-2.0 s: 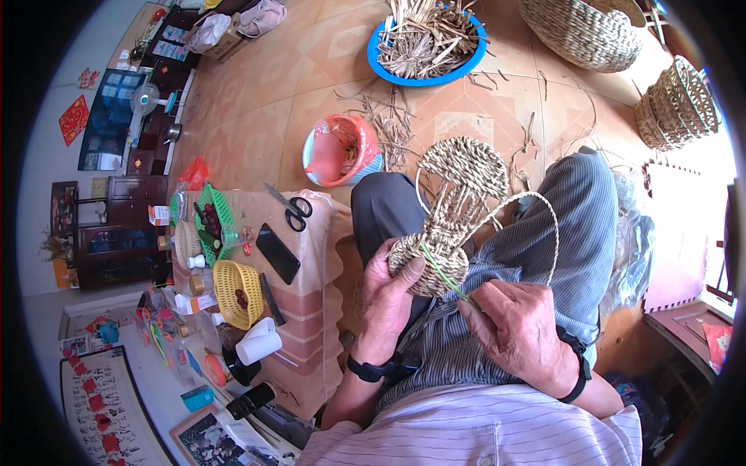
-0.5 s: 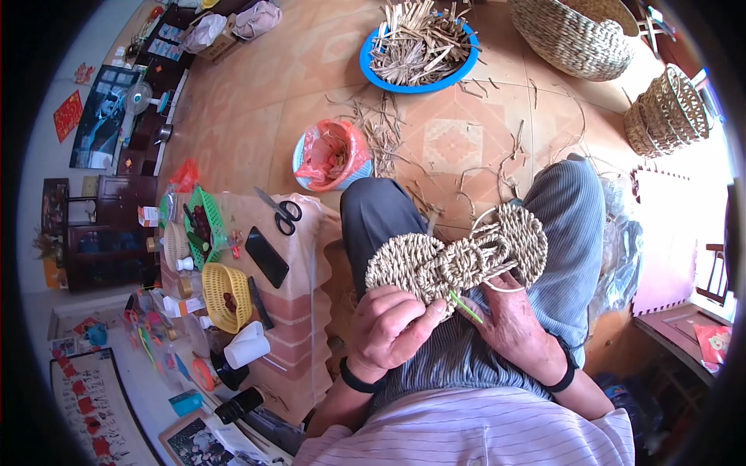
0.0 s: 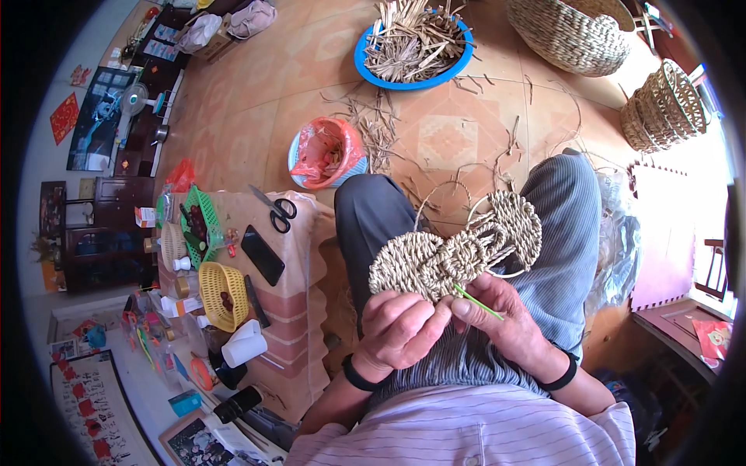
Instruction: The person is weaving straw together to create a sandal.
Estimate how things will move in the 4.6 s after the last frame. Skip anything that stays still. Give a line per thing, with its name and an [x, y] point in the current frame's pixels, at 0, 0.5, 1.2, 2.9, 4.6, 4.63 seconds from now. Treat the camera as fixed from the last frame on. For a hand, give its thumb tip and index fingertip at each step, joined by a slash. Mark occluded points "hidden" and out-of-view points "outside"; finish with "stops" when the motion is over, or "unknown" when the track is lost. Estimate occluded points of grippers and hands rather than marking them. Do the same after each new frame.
woven straw sandal: [457, 254] [469, 246] [444, 247] [438, 247] [387, 206] [390, 208]
green weaving needle: [479, 304] [499, 292] [472, 283] [505, 224] hidden hidden
twisted straw cord: [449, 184] [414, 188] [414, 200] hidden [519, 227] [522, 227]
left hand: [445, 314]/[449, 302] [416, 278]/[404, 255] [437, 282]/[429, 257] [444, 279]/[434, 254] [390, 239]/[377, 213] [399, 241]/[386, 215]
right hand: [458, 301]/[449, 299] [472, 286]/[462, 274] [462, 290]/[466, 271] [483, 265]/[472, 282] [665, 221]/[658, 243] [659, 214]/[653, 237]

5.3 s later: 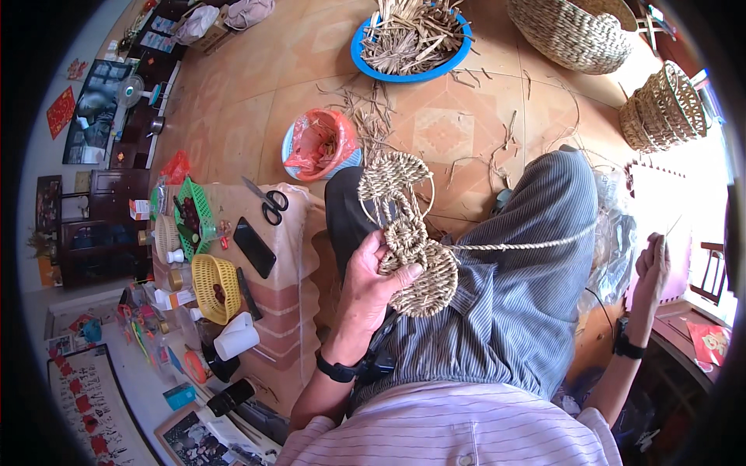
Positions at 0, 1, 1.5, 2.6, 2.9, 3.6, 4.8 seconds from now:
woven straw sandal: [407, 236] [414, 248] [405, 248] [387, 246] [401, 244] [403, 259] [392, 253]
green weaving needle: [673, 227] [463, 277] [459, 248] [419, 305] [428, 296] [437, 274] [474, 243]
twisted straw cord: [530, 245] [557, 205] [542, 220] [511, 230] [494, 240] [444, 245] [431, 253]
left hand: [422, 268]/[408, 231] [430, 280]/[416, 239] [417, 283]/[411, 243] [394, 289]/[391, 253] [394, 280]/[396, 252] [381, 280]/[382, 255] [376, 281]/[372, 255]
right hand: [663, 237]/[651, 236] [482, 262]/[477, 255] [442, 262]/[440, 273] [421, 311]/[416, 295] [422, 306]/[420, 293] [431, 275]/[435, 270] [456, 251]/[452, 251]

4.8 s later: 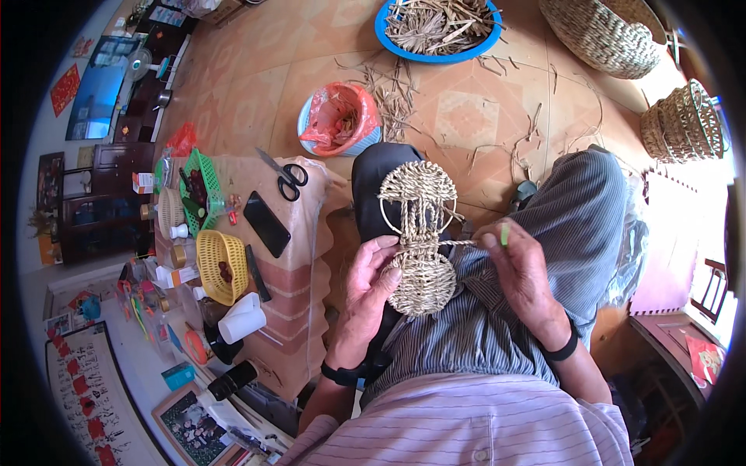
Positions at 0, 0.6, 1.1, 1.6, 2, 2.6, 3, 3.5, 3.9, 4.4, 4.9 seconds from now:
woven straw sandal: [418, 239] [398, 241] [430, 241] [437, 245] [435, 247] [416, 254] [413, 262] [415, 262] [416, 260] [421, 266] [415, 261]
green weaving needle: [505, 235] [460, 221] [493, 199] [493, 206] [485, 212] [435, 202] [421, 208] [426, 214] [422, 212] [409, 233] [354, 241]
twisted straw cord: [460, 242] [427, 116] [413, 126] [413, 146] [423, 148] [434, 133] [425, 128] [447, 143] [449, 138] [448, 149] [453, 156]
left hand: [401, 268]/[397, 239] [410, 252]/[433, 260] [404, 243]/[446, 247] [408, 270]/[418, 248] [406, 260]/[412, 252] [407, 281]/[413, 272] [402, 290]/[392, 287] [399, 284]/[397, 287] [373, 251]/[375, 241] [425, 237]/[428, 235] [355, 237]/[367, 252]
right hand: [486, 242]/[482, 242] [444, 241]/[440, 241] [462, 221]/[460, 248] [467, 222]/[464, 247] [463, 229]/[458, 248] [427, 225]/[433, 245] [417, 231]/[424, 244] [420, 236]/[427, 251] [444, 223]/[441, 246] [442, 256]/[445, 251] [443, 254]/[443, 264]

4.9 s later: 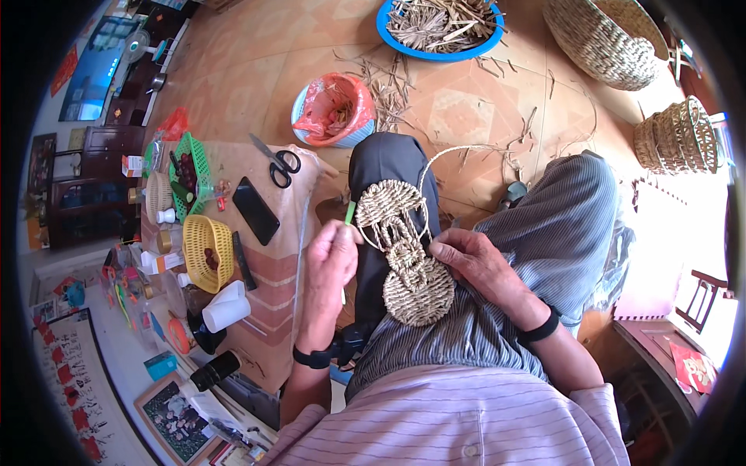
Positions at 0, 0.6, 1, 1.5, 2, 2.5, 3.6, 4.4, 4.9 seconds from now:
green weaving needle: [347, 227] [329, 249] [257, 202] [262, 181] stops
black-handled scissors: [277, 162] [277, 162] [277, 162] [277, 162] [271, 160] [405, 178] [510, 269] [467, 260] [458, 264]
twisted straw cord: [449, 150] [444, 184] [452, 170] [461, 183] [460, 192] hidden [451, 205] [503, 164] [513, 170]
left hand: [346, 226]/[357, 241] [335, 225]/[349, 231] [255, 181]/[260, 188] [266, 171]/[255, 169] [299, 176]/[294, 165] [412, 244]/[421, 232] [430, 252]/[423, 246] [431, 265]/[425, 252] [433, 261]/[424, 254]
right hand: [433, 247]/[432, 257] [430, 262]/[441, 262] [431, 272]/[440, 267] [445, 262]/[445, 259] [449, 260]/[450, 259] [449, 217]/[435, 194] [508, 303]/[515, 258] [506, 255]/[490, 236] [490, 259]/[470, 242]

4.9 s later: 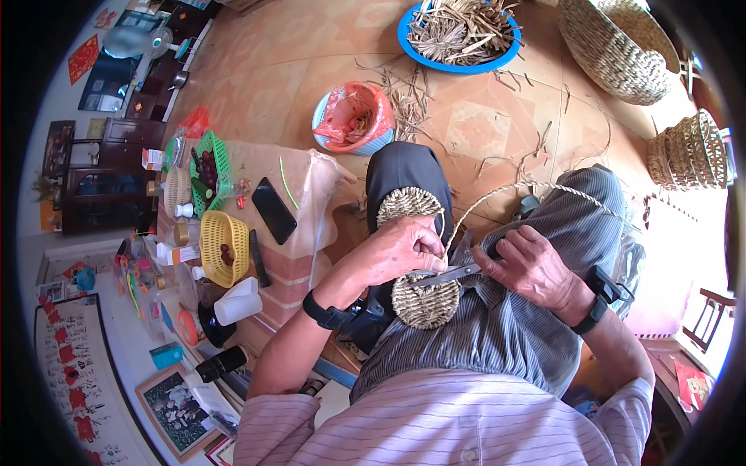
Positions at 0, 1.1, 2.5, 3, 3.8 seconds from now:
black-handled scissors: [467, 270] [543, 230] [487, 220] [329, 168] [295, 174]
twisted straw cord: [525, 183] [521, 220] hidden hidden hidden
left hand: [444, 268]/[436, 261] [436, 246]/[429, 251] [474, 214]/[464, 204] [342, 168]/[352, 169] [295, 165]/[293, 171]
right hand: [500, 269]/[480, 251] [535, 272]/[517, 251] [479, 253]/[498, 225] [454, 272]/[462, 237] [448, 288]/[456, 274]

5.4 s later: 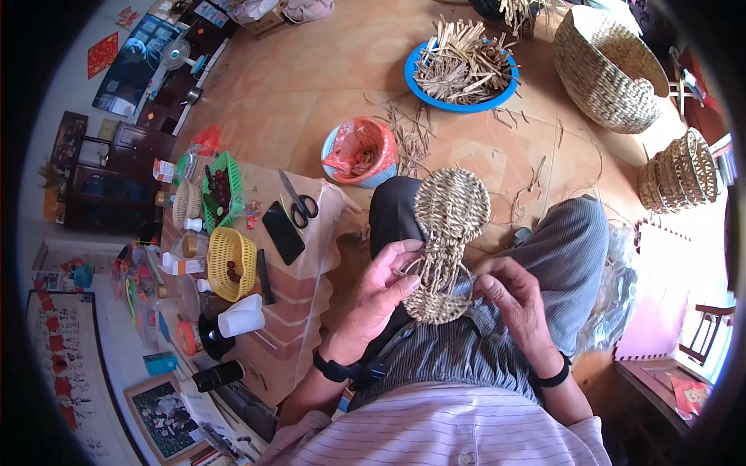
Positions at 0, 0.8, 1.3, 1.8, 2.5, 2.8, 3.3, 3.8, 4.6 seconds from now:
woven straw sandal: [445, 246] [456, 263] [462, 274] [474, 235] [467, 234] [443, 255] [443, 249] [453, 260] [453, 260]
twisted straw cord: hidden hidden hidden hidden hidden hidden [564, 287] [542, 277] [495, 204]
left hand: [421, 280]/[424, 247] [430, 295]/[431, 259] [433, 297]/[436, 266] [458, 278]/[453, 254] [445, 281]/[448, 266] [398, 296]/[403, 280] [383, 281]/[380, 273] [371, 247]/[363, 233] [467, 188]/[492, 201]
right hand: [480, 283]/[482, 274] [456, 314]/[465, 302] [460, 316]/[470, 307] [477, 288]/[490, 264] [476, 315]/[473, 290] [565, 342]/[560, 346] [556, 298]/[557, 302] [530, 300]/[532, 303] [508, 336]/[522, 331]

